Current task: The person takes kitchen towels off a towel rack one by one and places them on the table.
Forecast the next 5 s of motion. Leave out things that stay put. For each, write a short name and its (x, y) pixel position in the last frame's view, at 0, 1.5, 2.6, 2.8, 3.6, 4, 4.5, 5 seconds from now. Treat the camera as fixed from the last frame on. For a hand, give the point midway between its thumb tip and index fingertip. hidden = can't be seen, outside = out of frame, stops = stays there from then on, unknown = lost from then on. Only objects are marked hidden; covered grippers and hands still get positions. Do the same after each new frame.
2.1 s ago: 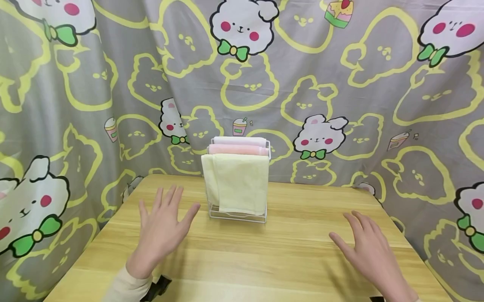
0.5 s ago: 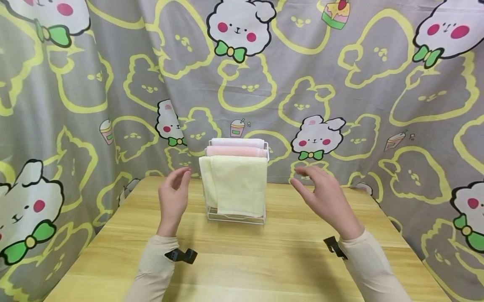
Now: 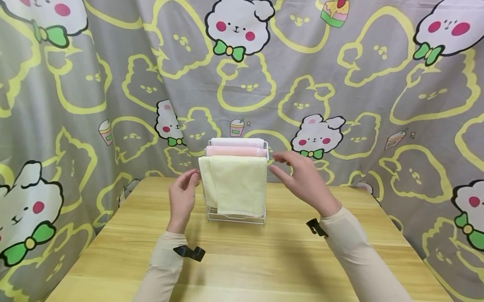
yellow towel: (235, 185) (235, 185) (233, 184) (233, 181) (234, 172) (234, 172) (236, 177) (239, 182)
right hand: (272, 163) (235, 159) (234, 159) (235, 156) (236, 146) (238, 144) (241, 148) (245, 152)

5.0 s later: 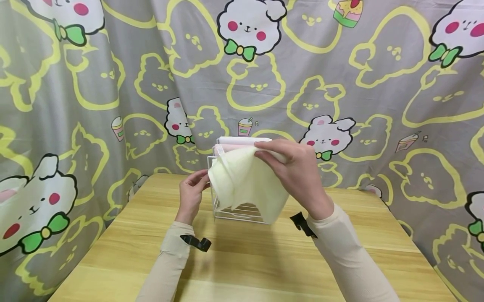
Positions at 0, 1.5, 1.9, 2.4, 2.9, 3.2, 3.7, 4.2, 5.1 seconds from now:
yellow towel: (249, 180) (252, 232) (251, 250) (250, 262) stops
right hand: (255, 151) (258, 202) (255, 218) (250, 233) (253, 224) (254, 221) (256, 222) (256, 224) (263, 219)

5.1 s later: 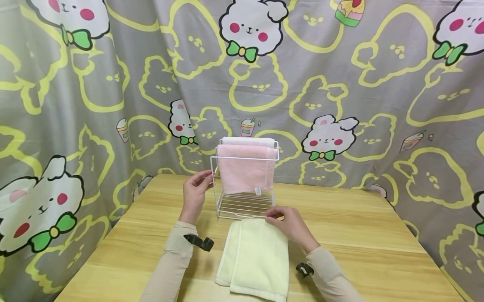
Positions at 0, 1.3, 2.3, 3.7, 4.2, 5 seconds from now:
right hand: (266, 219) (274, 221) (285, 164) (259, 147) (255, 148) (252, 149)

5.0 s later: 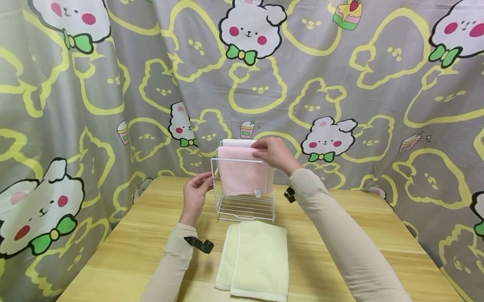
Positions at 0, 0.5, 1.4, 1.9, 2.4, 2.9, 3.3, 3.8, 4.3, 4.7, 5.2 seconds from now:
pink towel: (246, 171) (247, 170) (247, 169) (246, 162) (248, 156) (251, 151) (255, 145) (261, 139) (267, 137) (278, 145) (293, 153)
right hand: (252, 151) (251, 152) (252, 148) (253, 137) (256, 131) (260, 125) (267, 119) (279, 116) (290, 110) (299, 109) (312, 116)

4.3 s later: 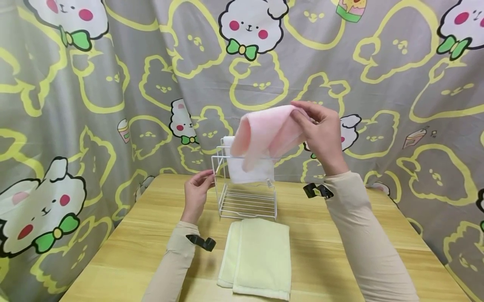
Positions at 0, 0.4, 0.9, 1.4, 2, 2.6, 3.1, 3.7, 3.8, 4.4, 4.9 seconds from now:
pink towel: (268, 134) (280, 142) (295, 151) (311, 164) (315, 185) (311, 207) (306, 214) stops
right hand: (292, 106) (301, 106) (315, 113) (332, 129) (331, 157) (323, 181) (317, 186) (314, 186) (314, 186) (311, 188) (310, 190)

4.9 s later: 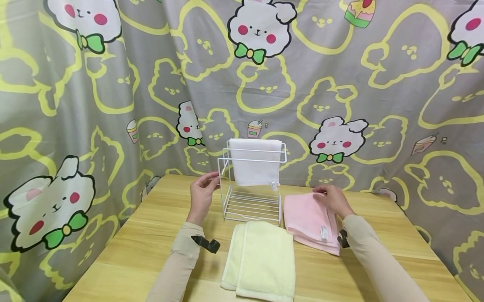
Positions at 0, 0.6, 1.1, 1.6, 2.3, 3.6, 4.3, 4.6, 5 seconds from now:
right hand: (316, 194) (318, 194) (318, 182) (316, 162) (298, 143) (270, 141) (267, 142) stops

